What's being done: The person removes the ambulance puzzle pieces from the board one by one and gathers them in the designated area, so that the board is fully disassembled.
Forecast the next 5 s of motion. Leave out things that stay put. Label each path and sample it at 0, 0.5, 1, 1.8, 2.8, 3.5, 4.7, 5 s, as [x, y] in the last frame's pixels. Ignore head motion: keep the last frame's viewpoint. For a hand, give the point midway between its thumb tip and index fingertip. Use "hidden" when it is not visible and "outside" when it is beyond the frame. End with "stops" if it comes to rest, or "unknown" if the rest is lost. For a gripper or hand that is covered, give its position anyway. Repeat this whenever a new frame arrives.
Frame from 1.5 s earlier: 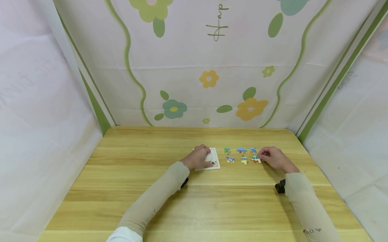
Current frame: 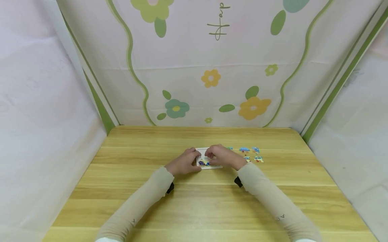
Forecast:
puzzle piece with dark blue stripes: [202, 163] [202, 163] [202, 163] [213, 157] [235, 169] stops
right hand: [207, 161] [203, 162] [203, 161] [214, 155] [236, 165] [221, 161] [211, 163] [214, 160]

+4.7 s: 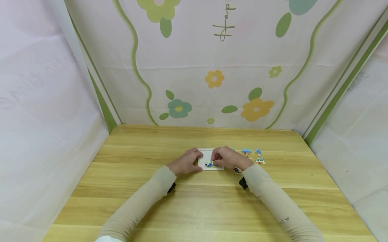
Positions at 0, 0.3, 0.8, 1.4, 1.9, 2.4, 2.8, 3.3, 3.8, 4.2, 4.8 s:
wide blue and yellow puzzle piece: [210, 165] [213, 162] [230, 162] [253, 165] [251, 172] stops
right hand: [214, 164] [216, 161] [234, 161] [258, 164] [256, 171] [251, 165] [233, 161] [218, 162] [217, 163] [217, 164] [218, 160]

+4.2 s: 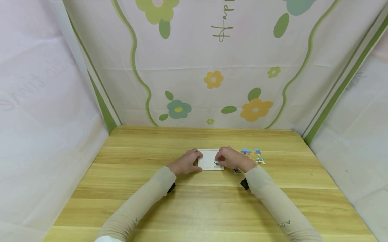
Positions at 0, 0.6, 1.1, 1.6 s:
cream corner puzzle piece with blue spot: [217, 164] [218, 163] [234, 163] [259, 165]
right hand: [217, 164] [218, 160] [236, 159] [261, 162]

